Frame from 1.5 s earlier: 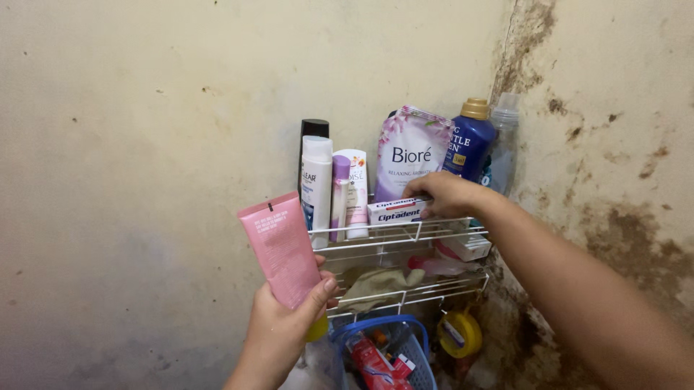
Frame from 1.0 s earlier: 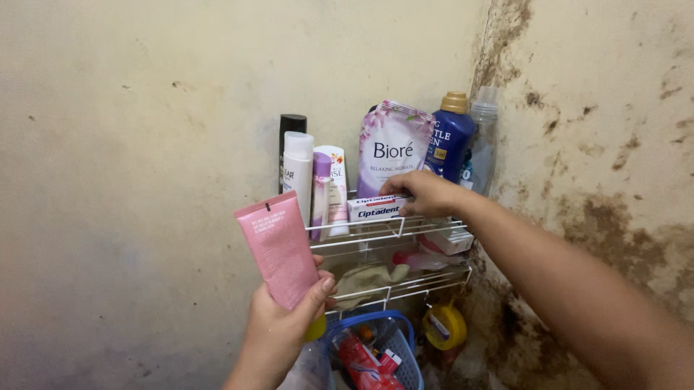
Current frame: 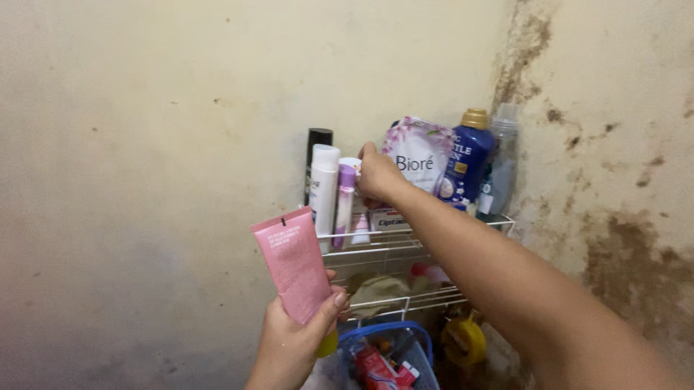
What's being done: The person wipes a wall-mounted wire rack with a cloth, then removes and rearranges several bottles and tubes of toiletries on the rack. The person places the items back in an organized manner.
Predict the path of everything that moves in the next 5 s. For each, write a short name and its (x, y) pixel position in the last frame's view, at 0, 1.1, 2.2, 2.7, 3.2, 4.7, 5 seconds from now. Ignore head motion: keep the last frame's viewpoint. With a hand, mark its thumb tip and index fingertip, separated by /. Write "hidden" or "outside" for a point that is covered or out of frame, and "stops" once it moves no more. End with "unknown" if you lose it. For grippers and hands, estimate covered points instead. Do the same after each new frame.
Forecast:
pink tube with yellow cap: (297, 273) (302, 267) (309, 274) (307, 271) (312, 271) (254, 247) (254, 249)
Ciptadent toothpaste box: (395, 220) (422, 224) (412, 238) (412, 240) (407, 232) stops
white Clear shampoo bottle: (323, 195) (323, 195) (323, 195) (323, 195) (323, 195) (331, 190) (337, 198)
left hand: (338, 297)/(332, 279) (340, 292)/(336, 274) (347, 297)/(341, 280) (344, 297)/(338, 281) (347, 295)/(341, 278) (288, 269)/(280, 256) (287, 270)/(281, 256)
right hand: (360, 179)/(364, 160) (455, 216)/(429, 207) (395, 226)/(382, 220) (387, 226)/(381, 225) (350, 209)/(365, 151) (324, 157)/(323, 136) (320, 164)/(339, 145)

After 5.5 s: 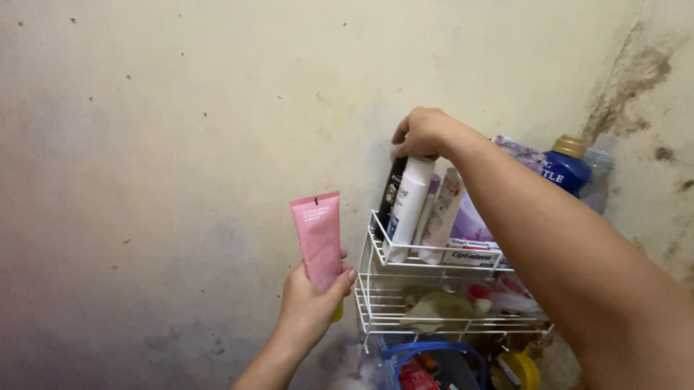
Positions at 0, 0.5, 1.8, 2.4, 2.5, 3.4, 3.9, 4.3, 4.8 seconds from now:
pink tube with yellow cap: (321, 247) (304, 251) (304, 253) (300, 259) (301, 258) (337, 232) (383, 188) (382, 190) (374, 191)
black shampoo bottle: (391, 193) (389, 190) (382, 192) (387, 182) (387, 182) (425, 156) stops
left hand: (351, 273)/(343, 259) (337, 276)/(330, 261) (336, 280)/(330, 266) (332, 283)/(325, 268) (332, 282)/(325, 267) (367, 264)/(350, 245) (406, 240)/(376, 210) (402, 239)/(375, 208) (400, 232)/(374, 214)
right hand: (396, 154)/(397, 145) (391, 150)/(399, 142) (384, 170)/(396, 149) (404, 145)/(406, 139) (403, 145)/(403, 139) (430, 199)/(426, 178) (431, 205)/(427, 182) (426, 202)/(422, 181) (444, 201)/(435, 173)

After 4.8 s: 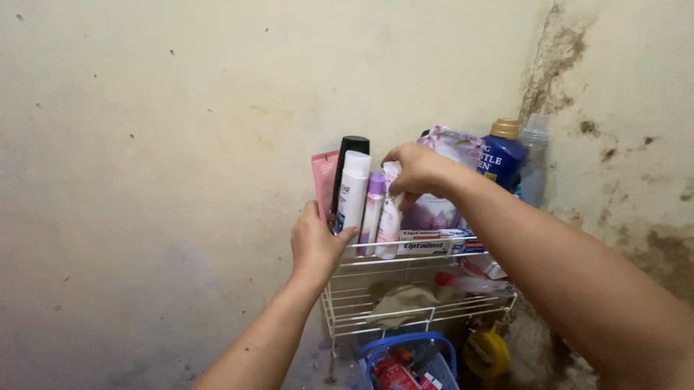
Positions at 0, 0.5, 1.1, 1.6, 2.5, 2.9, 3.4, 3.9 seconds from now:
pink tube with yellow cap: (324, 194) (316, 191) (289, 211) (315, 180) (408, 167) (374, 168) stops
left hand: (356, 231)/(328, 217) (350, 230)/(323, 216) (326, 246)/(298, 225) (343, 216)/(320, 201) (359, 225)/(328, 178) (356, 235)/(331, 203) (360, 233)/(331, 203) (360, 236)/(334, 209)
right hand: (393, 194)/(383, 168) (371, 146)/(359, 125) (361, 149)/(339, 139) (352, 116)/(348, 121) (421, 146)/(428, 146) (389, 172)/(393, 166) (396, 158)/(393, 155) (348, 145)/(339, 136)

